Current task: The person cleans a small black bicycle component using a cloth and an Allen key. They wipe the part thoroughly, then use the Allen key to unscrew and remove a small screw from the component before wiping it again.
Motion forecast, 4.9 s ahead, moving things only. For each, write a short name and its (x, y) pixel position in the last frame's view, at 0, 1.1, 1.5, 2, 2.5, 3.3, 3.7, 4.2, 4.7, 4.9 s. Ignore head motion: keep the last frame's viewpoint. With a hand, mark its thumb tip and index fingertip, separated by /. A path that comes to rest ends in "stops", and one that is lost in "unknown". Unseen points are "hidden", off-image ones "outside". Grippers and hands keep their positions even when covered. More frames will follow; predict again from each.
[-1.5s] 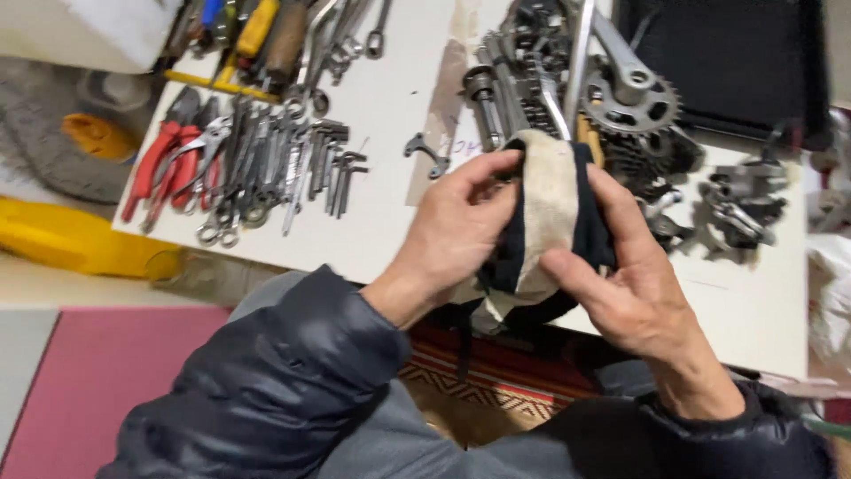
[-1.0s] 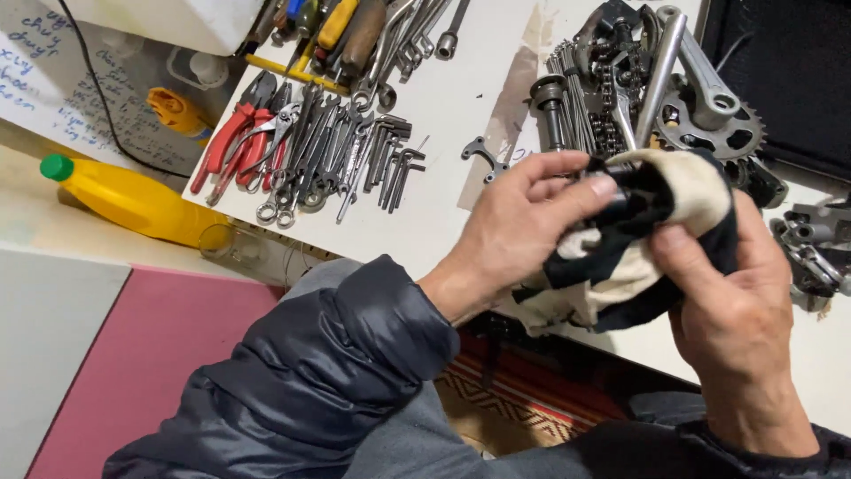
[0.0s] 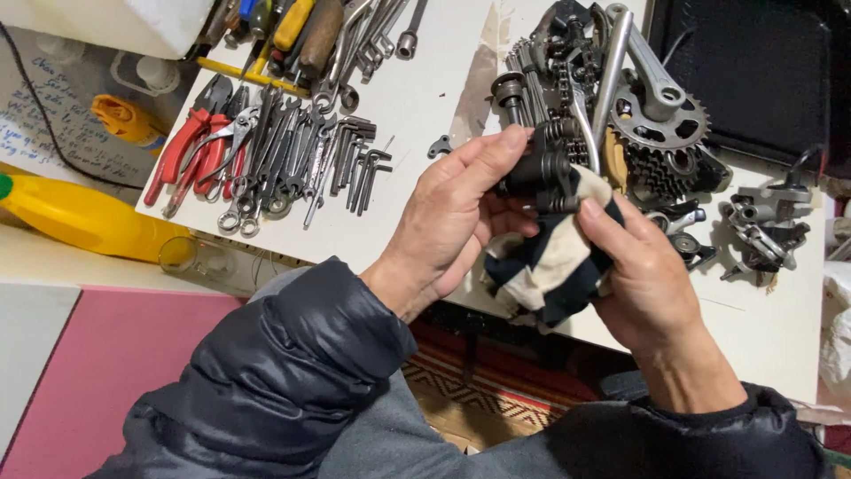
black and cream striped cloth: (556, 259) (561, 250) (551, 254) (557, 256) (562, 250) (537, 241) (541, 198) (571, 213) (534, 249) (533, 250)
small black bicycle component: (543, 173) (596, 214) (586, 220) (608, 225) (607, 225) (615, 222) (641, 211) (654, 201) (606, 219) (619, 212)
left hand: (516, 139)/(543, 138) (556, 193)/(566, 225) (554, 201)/(571, 225) (560, 213)/(565, 214) (558, 214)/(563, 209) (547, 203)/(544, 191) (491, 149)/(490, 133) (565, 249)/(546, 246) (538, 242)/(523, 234) (536, 217)/(520, 223)
right hand: (581, 209)/(562, 182) (587, 212)/(581, 177) (574, 227)/(573, 172) (570, 237)/(631, 168) (568, 247)/(662, 174) (577, 243)/(623, 169) (631, 225)/(633, 168) (655, 213)/(635, 164) (578, 240)/(598, 181) (605, 224)/(611, 176)

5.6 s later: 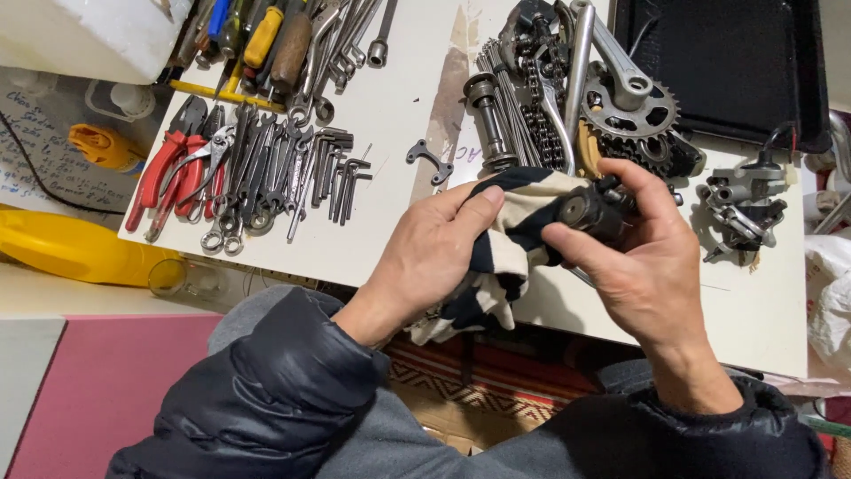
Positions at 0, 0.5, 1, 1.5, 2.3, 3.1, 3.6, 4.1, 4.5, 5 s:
black and cream striped cloth: (503, 246) (496, 267) (512, 258) (501, 266) (506, 255) (476, 231) (459, 262) (420, 278) (408, 286) (431, 293)
small black bicycle component: (592, 213) (564, 229) (556, 236) (526, 234) (546, 214) (496, 210) (459, 210) (429, 241) (420, 248) (446, 257)
left hand: (495, 190)/(498, 234) (517, 206)/(543, 188) (535, 237)/(533, 200) (491, 182)/(516, 213) (484, 226)/(483, 223) (438, 178)/(474, 201) (421, 198)/(456, 236) (406, 211)/(395, 264) (402, 212)/(378, 279) (392, 215)/(456, 247)
right hand: (551, 232)/(596, 164) (531, 254)/(574, 183) (534, 262)/(556, 185) (517, 278)/(539, 191) (542, 257)/(560, 187) (494, 273)/(506, 191) (514, 156)/(495, 141) (395, 206)/(384, 191) (364, 226)/(338, 196) (361, 220)/(333, 192)

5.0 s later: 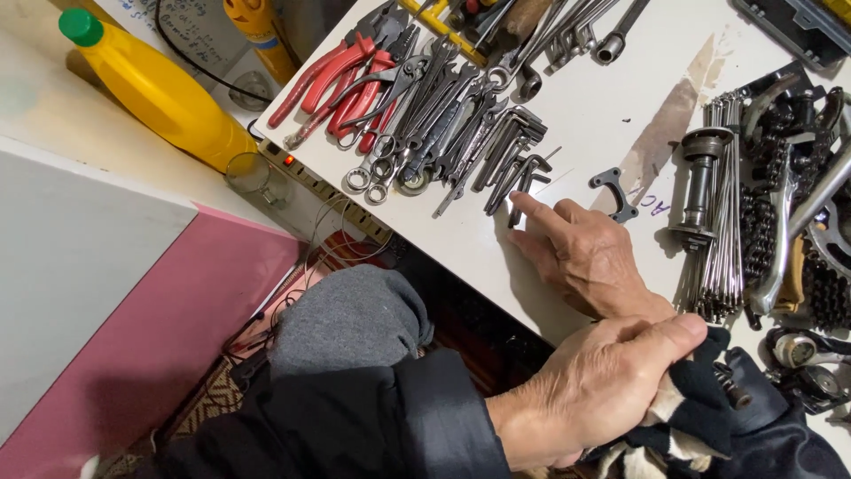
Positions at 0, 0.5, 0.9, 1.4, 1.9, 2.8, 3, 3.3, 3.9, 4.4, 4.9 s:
black and cream striped cloth: (682, 412) (685, 408) (684, 405) (686, 405) (685, 410) (683, 447) outside outside outside outside outside
small black bicycle component: (729, 386) (723, 384) (727, 385) (730, 391) (731, 401) (730, 430) outside outside outside outside outside
stubby yellow and black screwdriver: hidden hidden (641, 293) (641, 293) (641, 293) (641, 293) (641, 293) (671, 313) (655, 303) (643, 296) (643, 296)
left hand: (695, 313)/(705, 359) (695, 314)/(653, 381) (695, 319)/(640, 373) (702, 326)/(639, 375) (708, 334)/(656, 393) (716, 362)/(662, 416) (732, 415)/(677, 457) (741, 444)/(670, 468) (736, 436)/(667, 462) (723, 438)/(656, 474) (709, 442)/(666, 470)
right hand: (522, 234)/(518, 196) (500, 221)/(502, 195) (495, 204)/(514, 214) (492, 199)/(512, 163) (493, 191)/(504, 171) (643, 205)/(628, 193) (673, 279)/(661, 260) (645, 326)/(664, 293) (632, 267)/(653, 249) (659, 246)/(641, 223) (731, 369)/(732, 361)

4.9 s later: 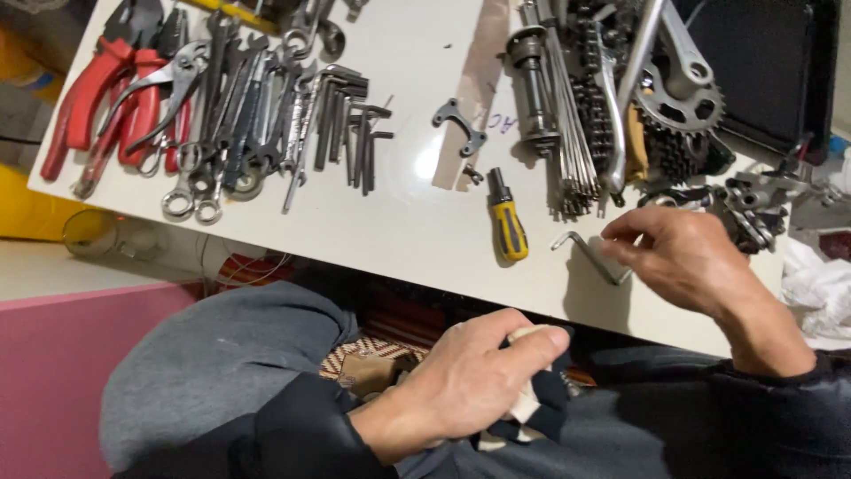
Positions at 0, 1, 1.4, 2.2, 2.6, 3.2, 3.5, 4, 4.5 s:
black and cream striped cloth: (532, 397) (534, 406) (515, 384) (512, 372) (509, 370) (513, 364) (515, 367) (560, 368) (654, 381)
Z-shaped silver Allen key: (592, 257) (445, 220) (408, 190) (409, 210) stops
small L-shaped Allen key: hidden hidden hidden hidden hidden (334, 82) (335, 56) (555, 232) (636, 249)
left hand: (560, 330)/(543, 367) (559, 357)/(519, 399) (535, 365)/(507, 393) (543, 369)/(510, 401) (539, 372)/(518, 404) (530, 366)/(522, 387) (535, 372)/(516, 383) (581, 341)/(554, 302) (706, 303)/(648, 329)
right hand: (599, 248)/(602, 240) (440, 234)/(436, 200) (399, 200)/(402, 184) (352, 182)/(363, 129) (351, 120)/(356, 102) (350, 82)/(341, 84) (375, 49)/(362, 42) (590, 195)/(582, 182) (655, 246)/(643, 229)

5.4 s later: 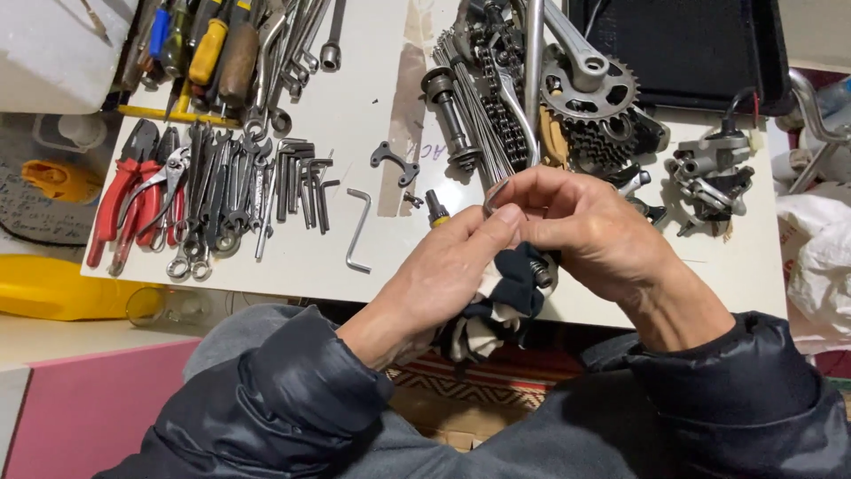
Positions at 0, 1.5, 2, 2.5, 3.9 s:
black and cream striped cloth: (497, 301) (491, 259) (488, 242) (481, 234) (476, 243)
small black bicycle component: (537, 270) (504, 204) (505, 192) (496, 187) (492, 191)
small L-shaped Allen key: (493, 198) (573, 181) (535, 191) (527, 193) (514, 207)
left hand: (512, 207)/(511, 250) (487, 220)/(482, 190) (485, 197)/(475, 158) (487, 199)/(460, 152) (473, 195)/(462, 163)
right hand: (504, 233)/(491, 205) (595, 196)/(567, 172) (548, 197)/(545, 196) (542, 200)/(543, 200) (531, 220)/(535, 217)

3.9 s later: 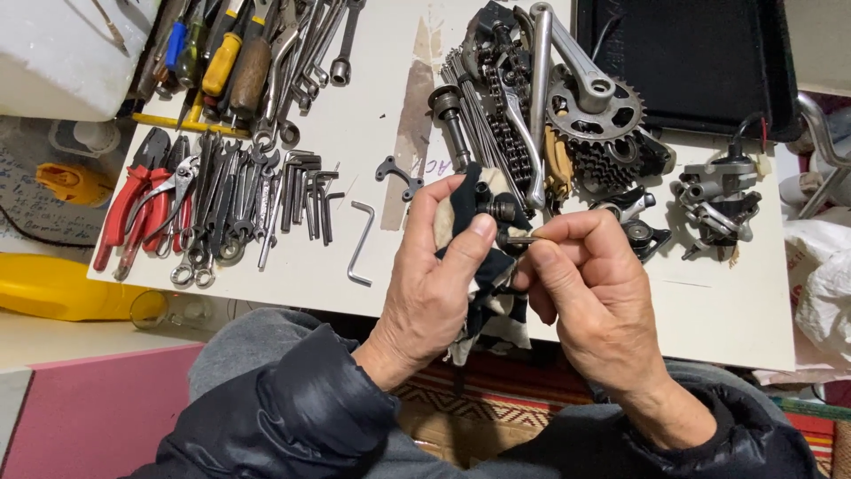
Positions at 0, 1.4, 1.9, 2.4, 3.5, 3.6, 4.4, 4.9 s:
black and cream striped cloth: (483, 269) (451, 314) (451, 358) hidden hidden hidden (380, 293) (427, 292)
small black bicycle component: (500, 217) hidden hidden hidden hidden hidden hidden (431, 250)
small L-shaped Allen key: (523, 241) (312, 227) (293, 228) stops
small L-shaped Allen key: hidden hidden hidden hidden hidden hidden (403, 173) (469, 213)
left hand: (481, 222)/(471, 187) (433, 285)/(447, 275) (439, 303)/(452, 287) (436, 332)/(453, 301) (423, 334)/(451, 296) (444, 339)/(465, 305) (317, 247)/(413, 230) (391, 220)/(436, 223)
right hand: (539, 247)/(542, 244) (334, 200)/(332, 199) (302, 200)/(314, 184) (300, 225)/(306, 189) (280, 184)/(291, 201) (284, 167)/(278, 171) (426, 140)/(417, 152) (492, 197)/(484, 201)

